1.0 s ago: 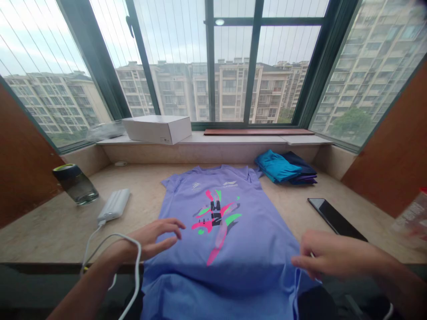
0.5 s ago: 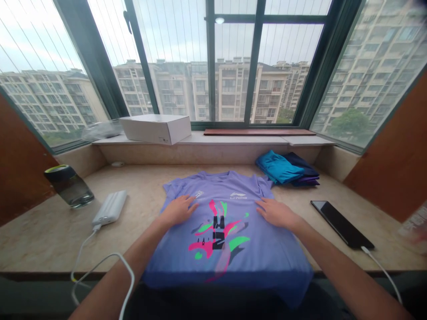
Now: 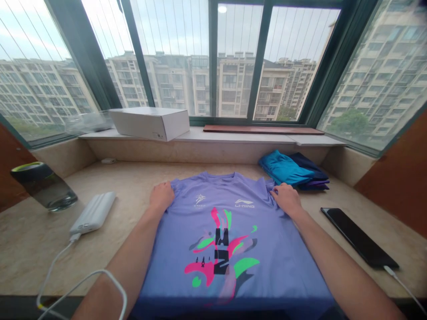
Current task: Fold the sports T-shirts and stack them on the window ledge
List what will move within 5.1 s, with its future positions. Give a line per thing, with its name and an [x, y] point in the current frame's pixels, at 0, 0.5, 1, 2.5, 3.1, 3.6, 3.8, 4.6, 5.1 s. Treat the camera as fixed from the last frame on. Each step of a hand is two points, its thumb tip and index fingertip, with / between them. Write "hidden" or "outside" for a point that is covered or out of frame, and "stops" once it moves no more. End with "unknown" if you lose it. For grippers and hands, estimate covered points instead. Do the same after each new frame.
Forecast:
lavender printed sports T-shirt: [223, 244] [225, 247] [223, 247] [223, 247] [224, 249] [222, 231] [221, 244] [221, 249] [222, 220]
left hand: [171, 190]/[171, 189] [168, 182]/[168, 183] [166, 172]/[170, 174] [189, 184]/[192, 180] [191, 181]/[189, 182] [186, 158]/[186, 156] [182, 195]/[184, 193] [183, 199]/[184, 199] [179, 167]/[180, 167]
right hand: [271, 192]/[274, 194] [292, 179]/[289, 182] [247, 203]/[241, 199] [251, 185]/[250, 178] [255, 186]/[254, 185] [260, 158]/[259, 157] [268, 199]/[263, 198] [264, 202]/[262, 199] [272, 169]/[268, 168]

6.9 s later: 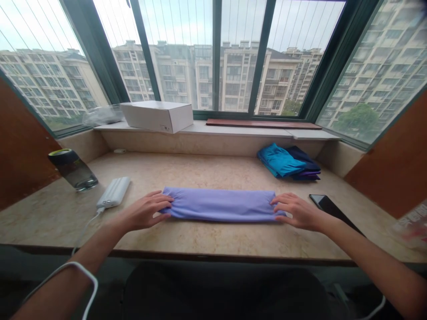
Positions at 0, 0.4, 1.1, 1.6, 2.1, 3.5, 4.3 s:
lavender printed sports T-shirt: [220, 204] [221, 204] [223, 203] [236, 199] [213, 209] [196, 214] [197, 219]
left hand: [168, 214]/[174, 211] [191, 211]/[196, 201] [190, 209]/[194, 201] [206, 223]/[211, 211] [200, 227]/[201, 229] [181, 214]/[189, 201] [194, 223]/[192, 190]
right hand: [277, 218]/[275, 216] [267, 205]/[261, 202] [262, 194]/[262, 190] [262, 161]/[264, 159] [212, 236]/[205, 215] [192, 250]/[190, 242] [209, 222]/[204, 200]

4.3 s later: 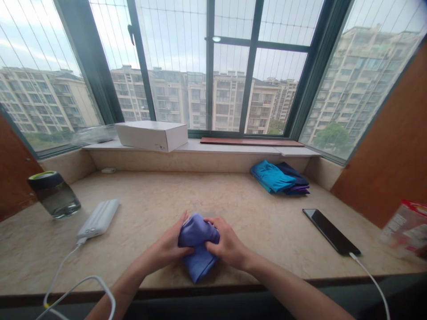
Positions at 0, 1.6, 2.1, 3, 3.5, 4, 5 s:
lavender printed sports T-shirt: [198, 244] [278, 164] [279, 163] stops
right hand: [209, 247]/[202, 222] [286, 161]/[288, 161] [269, 163]/[273, 158] [319, 225]/[324, 214] [319, 225]/[327, 213] [318, 225]/[328, 214] [347, 216]/[345, 210]

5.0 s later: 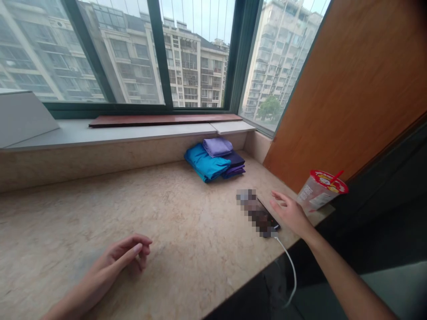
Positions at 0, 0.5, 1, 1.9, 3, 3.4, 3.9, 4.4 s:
right hand: [271, 200]/[270, 192] [236, 156]/[236, 149] [217, 155]/[214, 144] [266, 199]/[257, 199] [280, 214]/[264, 213] [281, 212]/[264, 211] [278, 209]/[263, 209] [276, 205]/[264, 207]

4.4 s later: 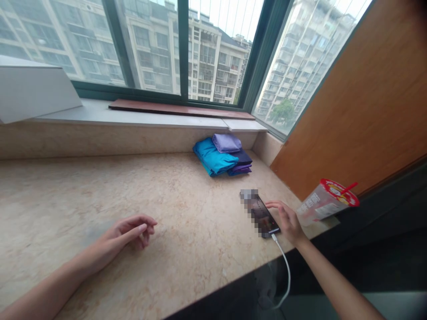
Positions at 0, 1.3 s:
right hand: [280, 207]/[267, 208] [290, 209]/[271, 206]

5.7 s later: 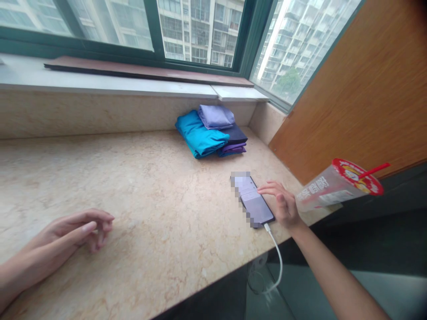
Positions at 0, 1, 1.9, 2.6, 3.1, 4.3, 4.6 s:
lavender printed sports T-shirt: [216, 116] [208, 117] outside outside outside [12, 237] [12, 235]
left hand: [103, 229]/[108, 226] [83, 237]/[104, 234] [26, 231]/[73, 208] outside/[5, 202] outside [13, 237]/[16, 198] outside
right hand: [279, 196]/[258, 196] [201, 129]/[210, 115] [81, 183]/[90, 188] [99, 194]/[106, 183] [73, 195]/[92, 211] [103, 181]/[118, 196] [130, 171]/[135, 168]

